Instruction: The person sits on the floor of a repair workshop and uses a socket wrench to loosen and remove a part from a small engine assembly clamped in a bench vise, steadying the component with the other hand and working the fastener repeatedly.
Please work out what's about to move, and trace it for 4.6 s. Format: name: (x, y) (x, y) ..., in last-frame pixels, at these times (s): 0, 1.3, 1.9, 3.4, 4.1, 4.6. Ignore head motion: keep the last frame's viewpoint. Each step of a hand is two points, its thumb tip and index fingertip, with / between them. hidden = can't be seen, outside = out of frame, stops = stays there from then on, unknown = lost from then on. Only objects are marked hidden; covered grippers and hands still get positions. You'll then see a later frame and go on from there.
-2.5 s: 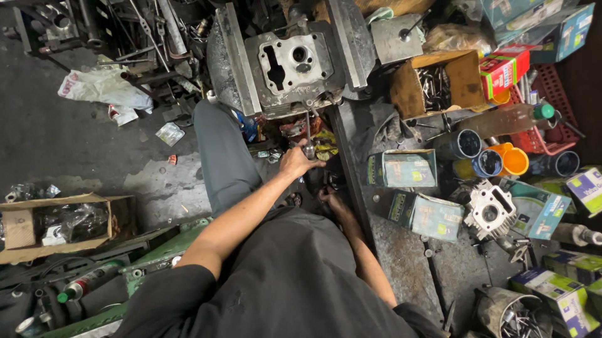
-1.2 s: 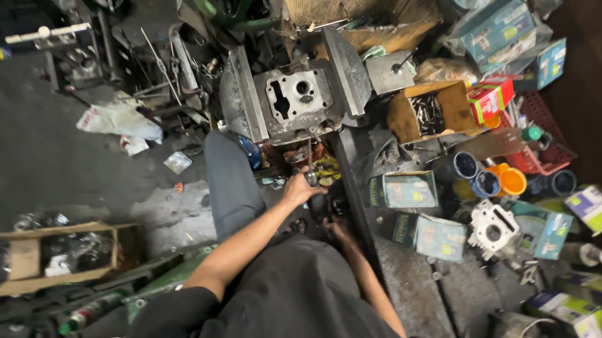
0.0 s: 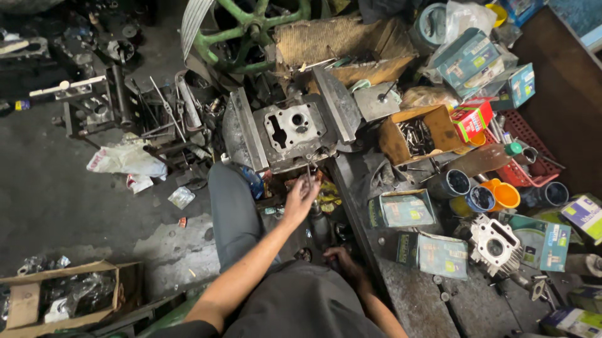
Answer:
left hand: (317, 188)/(315, 180) (312, 172)/(311, 164) stops

